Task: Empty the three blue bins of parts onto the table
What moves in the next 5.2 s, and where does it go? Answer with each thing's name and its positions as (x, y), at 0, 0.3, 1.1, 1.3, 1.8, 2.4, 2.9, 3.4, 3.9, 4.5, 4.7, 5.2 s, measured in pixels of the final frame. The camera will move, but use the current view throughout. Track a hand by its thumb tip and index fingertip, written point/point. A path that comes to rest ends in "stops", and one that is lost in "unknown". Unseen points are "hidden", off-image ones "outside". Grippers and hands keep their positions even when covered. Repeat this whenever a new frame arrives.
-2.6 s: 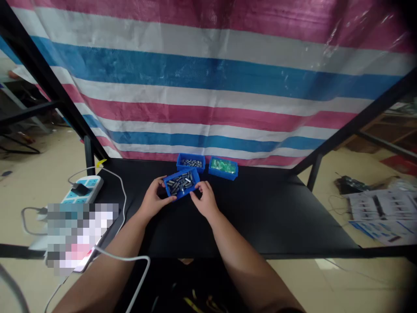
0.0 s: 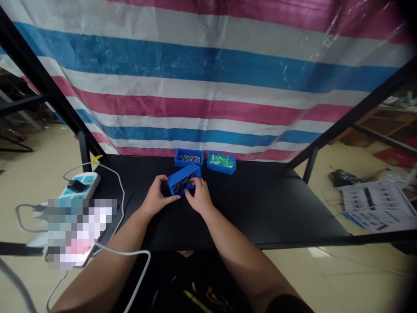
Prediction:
left hand: (179, 196)/(168, 180) (182, 199)/(172, 182) (180, 197)/(173, 180) (180, 197)/(173, 179) (179, 196)/(176, 178) (178, 194)/(174, 176) (175, 189)/(168, 172) (173, 187)/(166, 172) (173, 187)/(166, 172) (172, 186)/(165, 171) (171, 184)/(164, 171) (168, 182)/(160, 173)
right hand: (188, 190)/(190, 181) (186, 190)/(192, 178) (183, 196)/(192, 178) (182, 195)/(191, 176) (180, 198)/(189, 176) stops

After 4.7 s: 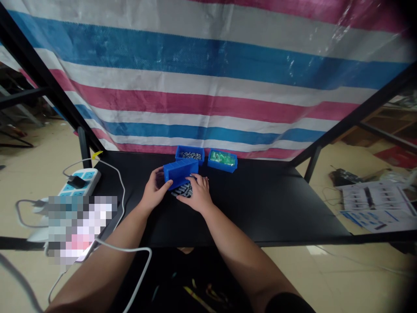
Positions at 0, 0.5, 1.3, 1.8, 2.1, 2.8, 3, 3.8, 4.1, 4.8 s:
blue plastic bin: (180, 173) (178, 173) (160, 170) (151, 168) (151, 166) (153, 159) (155, 159) (158, 155) stops
blue plastic bin: (190, 154) (190, 154) (190, 154) (190, 154) (190, 154) (190, 154) (190, 154) (190, 154) (192, 156) (192, 165)
pile of small metal parts: (184, 190) (183, 190) (185, 189) (183, 190) (183, 192) (185, 194) (186, 193) (195, 194) stops
left hand: (172, 182)/(164, 168) (168, 179)/(160, 170) (146, 172)/(140, 172) (138, 169)/(132, 172) (139, 169)/(134, 169) (151, 173)/(138, 163) (153, 171)/(140, 160) (178, 166)/(182, 155) (181, 164)/(182, 158) (183, 174)/(185, 172)
right hand: (178, 197)/(186, 179) (179, 197)/(186, 180) (181, 192)/(190, 178) (178, 200)/(184, 180) (179, 201)/(183, 184) (181, 206)/(182, 191) (180, 204)/(183, 186) (218, 173)/(228, 163) (217, 173)/(226, 161) (207, 174)/(209, 170)

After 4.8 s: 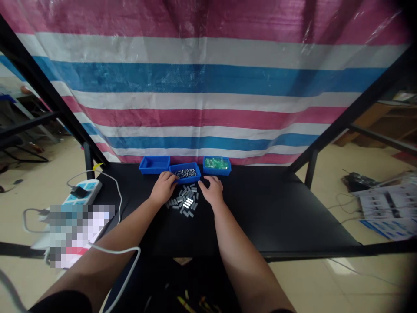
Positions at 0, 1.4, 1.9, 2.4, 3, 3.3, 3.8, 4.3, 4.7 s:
blue plastic bin: (186, 173) (199, 177) (197, 179) (196, 180) (194, 180) (193, 181) stops
left hand: (177, 182)/(179, 180) (181, 195)/(183, 187) (186, 210)/(180, 185) (189, 214)/(182, 188) (188, 207)/(183, 189) stops
right hand: (200, 181)/(203, 177) (215, 175)/(215, 176) (213, 175)/(213, 177) (211, 177)/(212, 178) (208, 180)/(210, 179) (204, 182)/(208, 181) (201, 183)/(205, 183) (199, 185)/(204, 184) (196, 187)/(201, 186)

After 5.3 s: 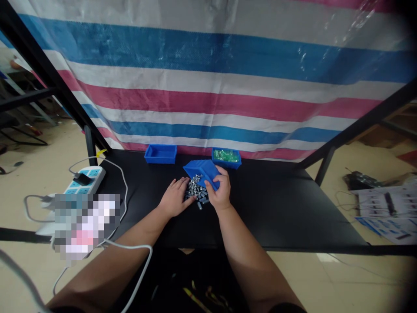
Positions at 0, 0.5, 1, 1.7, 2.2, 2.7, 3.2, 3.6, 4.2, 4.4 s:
blue plastic bin: (203, 173) (206, 171) (204, 173) (205, 172) (207, 171) (201, 174) (204, 172) (213, 167) (195, 170) (190, 165)
left hand: (196, 198)/(191, 179) (195, 197)/(191, 179) (196, 198)/(190, 178) (195, 198)/(191, 178) (195, 198)/(191, 179) (195, 198)/(191, 179) (195, 198)/(192, 178) (195, 198)/(192, 179) (182, 182)/(174, 170) (179, 179)/(169, 164)
right hand: (207, 182)/(213, 182) (214, 178)/(220, 178) (212, 179)/(218, 180) (212, 182)/(219, 182) (212, 182)/(219, 182) (207, 186)/(214, 185) (206, 185)/(214, 185) (232, 171)/(230, 170) (211, 172)/(211, 170) (207, 173)/(208, 168)

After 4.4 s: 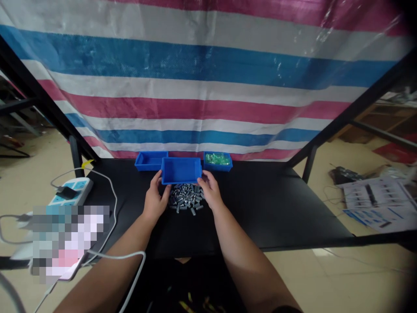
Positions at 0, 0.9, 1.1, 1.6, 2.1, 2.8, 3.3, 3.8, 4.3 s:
blue plastic bin: (182, 170) (187, 159) stops
left hand: (171, 186)/(160, 171) (179, 167)/(176, 160) (178, 166)/(175, 161) (180, 166)/(178, 164) (181, 167)/(180, 160) (167, 199)/(166, 206) (183, 217)/(174, 185) (184, 214)/(181, 179) (185, 217)/(185, 179)
right hand: (199, 178)/(199, 173) (201, 177)/(202, 171) (200, 179)/(199, 177) (191, 188)/(194, 177) (188, 190)/(191, 179) (193, 185)/(193, 180) (186, 190)/(188, 179) (185, 195)/(188, 178) (188, 223)/(192, 182)

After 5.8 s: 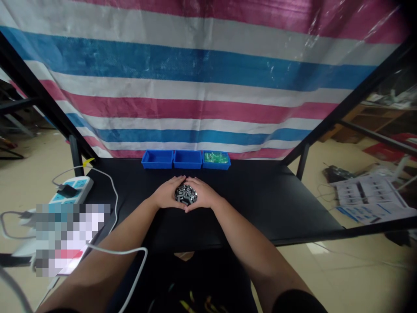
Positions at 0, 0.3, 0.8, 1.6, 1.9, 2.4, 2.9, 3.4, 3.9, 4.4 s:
blue bin of green parts: (216, 160) (216, 160) (216, 160) (220, 166) (226, 168) (206, 167) (189, 175) (186, 176) (186, 175) (203, 193)
left hand: (185, 209)/(187, 176) (186, 203)/(186, 180) (184, 198)/(185, 183) (182, 192)/(182, 179) (183, 196)/(182, 178) (184, 197)/(181, 172) (182, 193)/(168, 167) (178, 190)/(166, 168) (178, 191)/(167, 168) (191, 216)/(183, 180)
right hand: (187, 213)/(182, 183) (185, 207)/(183, 185) (187, 195)/(188, 181) (221, 174)/(228, 169) (225, 176)/(232, 173) (209, 178)/(217, 174) (203, 186)/(211, 174) (204, 170)/(199, 174) (210, 175)/(204, 173) (197, 212)/(200, 193)

